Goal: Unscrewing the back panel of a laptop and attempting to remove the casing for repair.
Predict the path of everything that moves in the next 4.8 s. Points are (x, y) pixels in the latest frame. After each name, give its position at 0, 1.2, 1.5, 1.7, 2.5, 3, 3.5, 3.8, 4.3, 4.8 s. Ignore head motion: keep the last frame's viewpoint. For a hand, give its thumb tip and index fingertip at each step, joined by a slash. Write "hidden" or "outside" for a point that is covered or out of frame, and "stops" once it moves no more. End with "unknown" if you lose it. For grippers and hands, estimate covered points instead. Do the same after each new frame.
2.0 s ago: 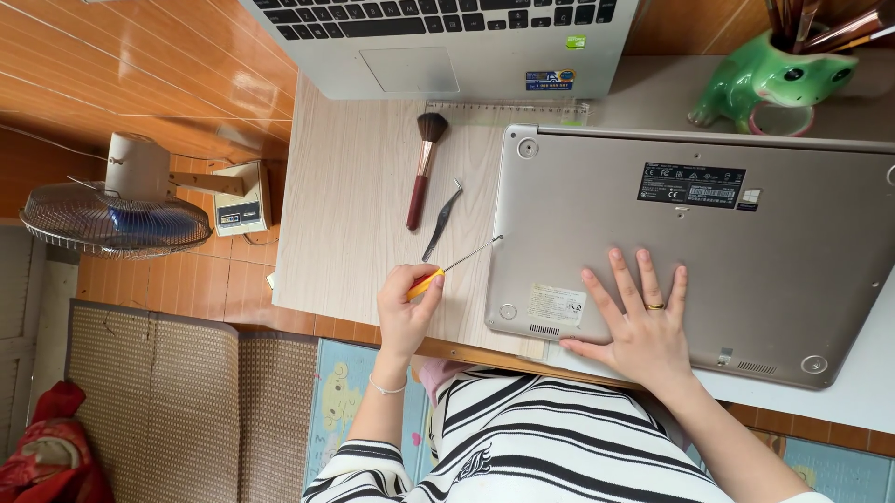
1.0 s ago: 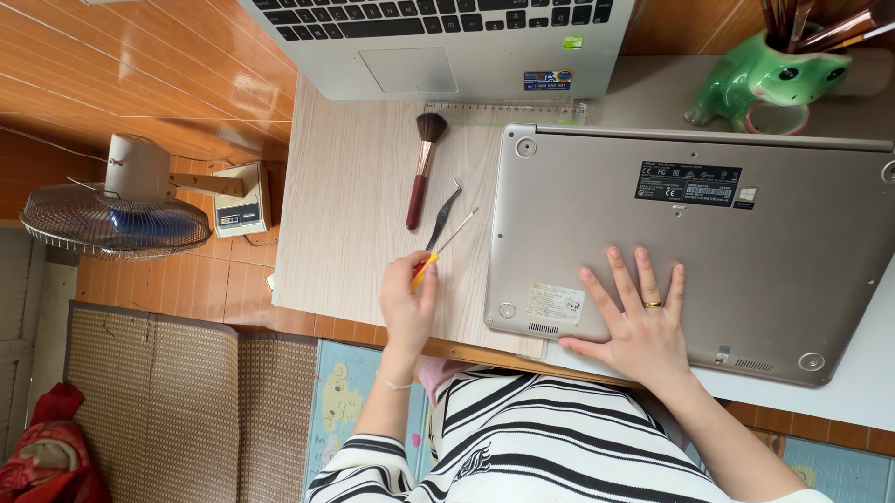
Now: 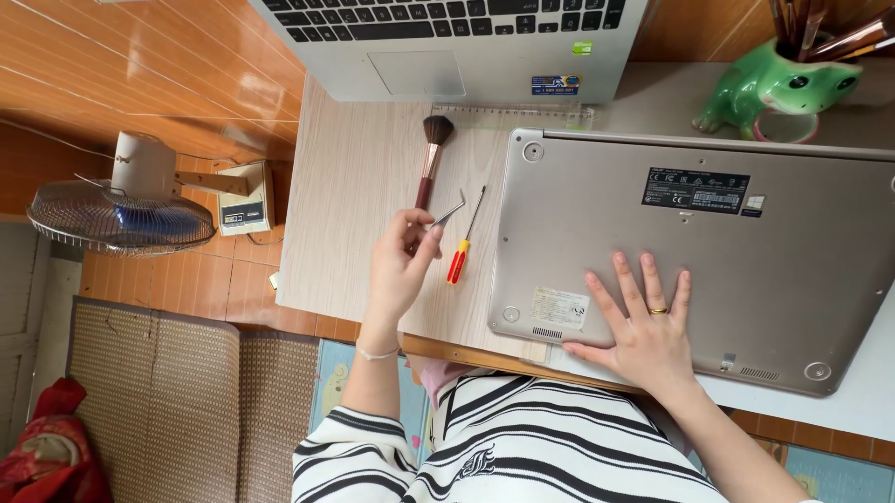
red and yellow screwdriver: (467, 238) (467, 238) (467, 238) (467, 238) (467, 238) (467, 238) (467, 238) (469, 240) (442, 271) (460, 273)
curved metal tweezers: (438, 222) (427, 234) (427, 251) (470, 255) (477, 241) (439, 216) (452, 196) stops
left hand: (438, 231)/(432, 223) (442, 234)/(437, 232) (452, 249)/(451, 237) (480, 264)/(479, 249) (493, 249)/(492, 238) (457, 215)/(449, 205) (462, 209)/(443, 214) (477, 260)/(464, 236) (448, 267)/(440, 253) (462, 273)/(464, 255)

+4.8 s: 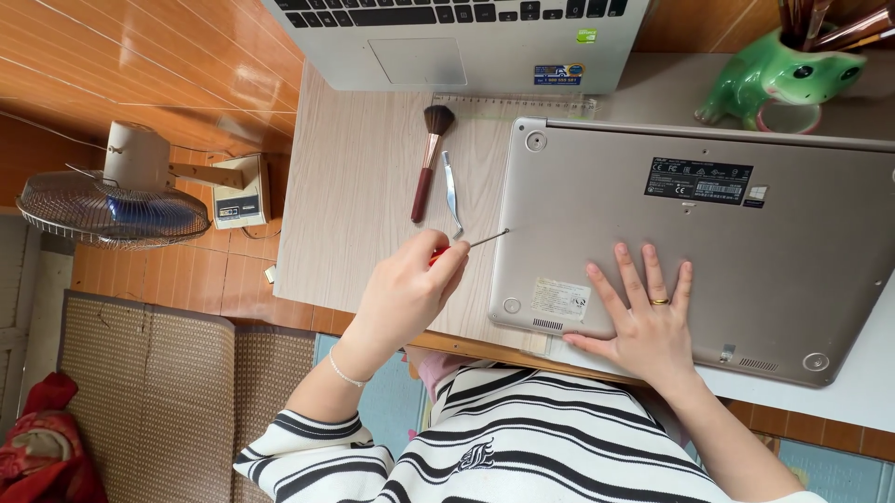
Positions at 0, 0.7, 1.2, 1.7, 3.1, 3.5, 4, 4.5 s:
red and yellow screwdriver: (467, 246) (481, 240) (495, 238) (511, 234) (441, 213) (485, 230) (483, 221) (483, 221)
curved metal tweezers: (450, 193) (450, 193) (450, 193) (450, 193) (450, 193) (450, 193) (456, 184) (413, 219)
left hand: (460, 264)/(463, 245) (448, 271)/(466, 245) (484, 266)/(464, 266) (494, 268)/(515, 237) (431, 226)/(422, 216) (484, 244)/(477, 241) (461, 206)/(445, 202) (435, 226)/(439, 213)

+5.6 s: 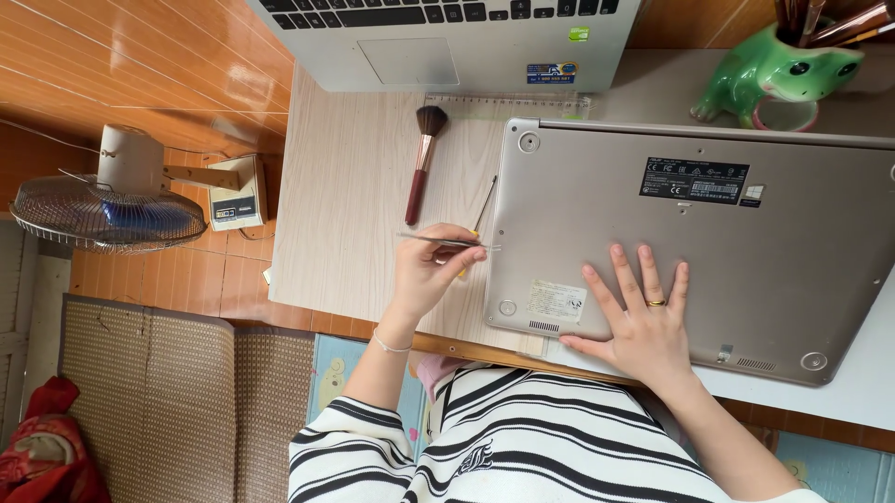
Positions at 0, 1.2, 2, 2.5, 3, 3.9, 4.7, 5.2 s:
red and yellow screwdriver: (477, 226) (477, 226) (477, 226) (477, 226) (477, 226) (477, 226) (468, 239) (457, 252)
curved metal tweezers: (447, 242) (454, 217) (446, 213) (524, 163) (781, 72) (593, 81) (444, 222) (444, 222)
left hand: (478, 250)/(474, 241) (485, 228)/(481, 228) (478, 222)/(479, 226) (553, 180)/(555, 186) (791, 105)/(756, 109) (618, 107)/(614, 88) (467, 264)/(463, 240) (468, 251)/(472, 239)

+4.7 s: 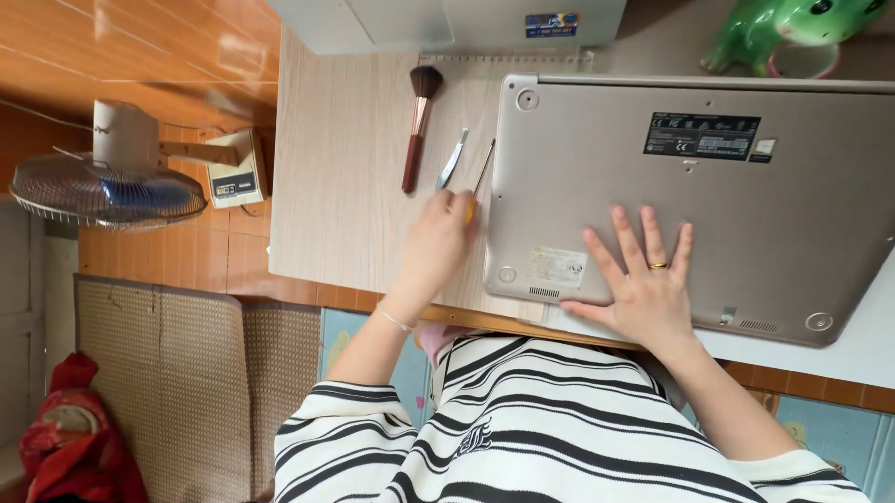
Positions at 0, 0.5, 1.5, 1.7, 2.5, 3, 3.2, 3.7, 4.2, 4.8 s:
red and yellow screwdriver: (474, 197) (463, 212) (478, 184) (481, 176) (485, 162) (439, 260) (452, 286) (460, 283) (468, 292) (471, 295)
closed gray-gold laptop: (696, 204) (696, 204) (692, 201) (701, 191) (712, 177) (711, 185) stops
left hand: (474, 224)/(469, 199) (474, 210)/(479, 199) (494, 186)/(491, 163) (498, 175)/(495, 152) (503, 163)/(495, 137) (427, 283)/(438, 250) (440, 317)/(443, 292) (447, 324)/(452, 287) (451, 328)/(469, 291) (463, 316)/(491, 283)
right hand: (562, 305)/(588, 231) (561, 307)/(586, 232) (853, 231)/(888, 209) (863, 222)/outside (589, 300)/(617, 235) (594, 285)/(612, 233) (594, 286)/(612, 235) stops

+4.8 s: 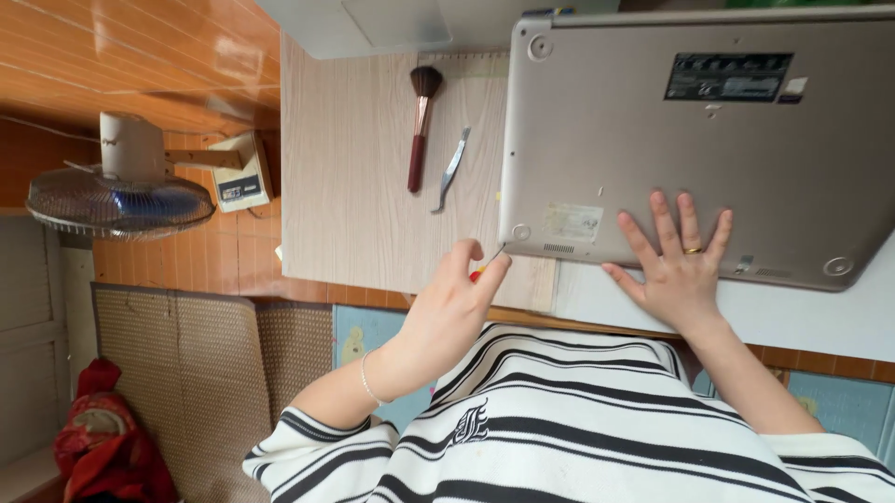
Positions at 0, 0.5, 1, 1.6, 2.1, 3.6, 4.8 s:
red and yellow screwdriver: (480, 271) (484, 263) (497, 247) (510, 258) (505, 245) (498, 229) (459, 171)
left hand: (473, 292)/(500, 256) (479, 282)/(501, 243) (491, 269)/(480, 251) (503, 281)/(533, 247) (477, 276)/(483, 256) (494, 247)/(471, 252) (453, 190)/(445, 182)
right hand: (606, 263)/(619, 211) (606, 261)/(622, 210) (607, 259)/(625, 207) (620, 269)/(639, 214) (616, 263)/(635, 206) (620, 242)/(641, 186) (615, 239)/(633, 185)

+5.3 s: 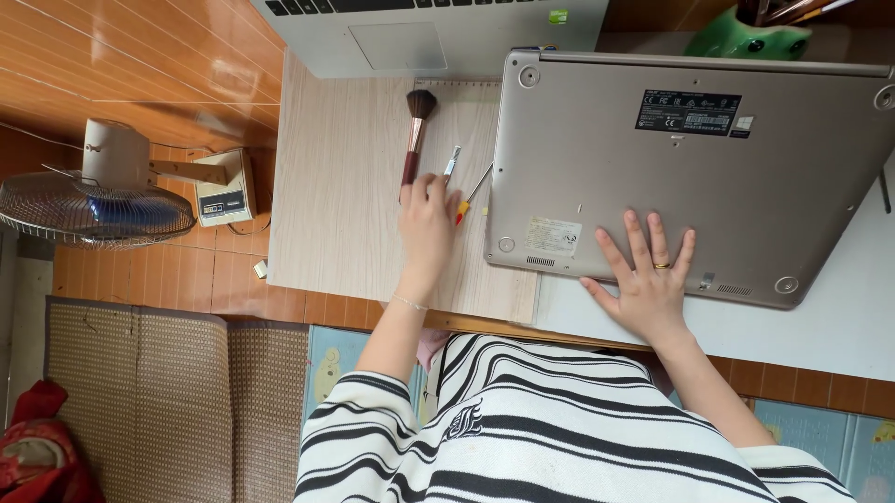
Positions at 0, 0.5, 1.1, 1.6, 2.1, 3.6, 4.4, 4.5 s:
curved metal tweezers: (449, 170) (426, 184) (415, 203) (467, 278) (466, 275) (472, 272) (470, 279) (470, 280)
left hand: (455, 195)/(445, 178) (416, 180)/(420, 162) (424, 200)/(425, 187) (471, 289)/(472, 275) stops

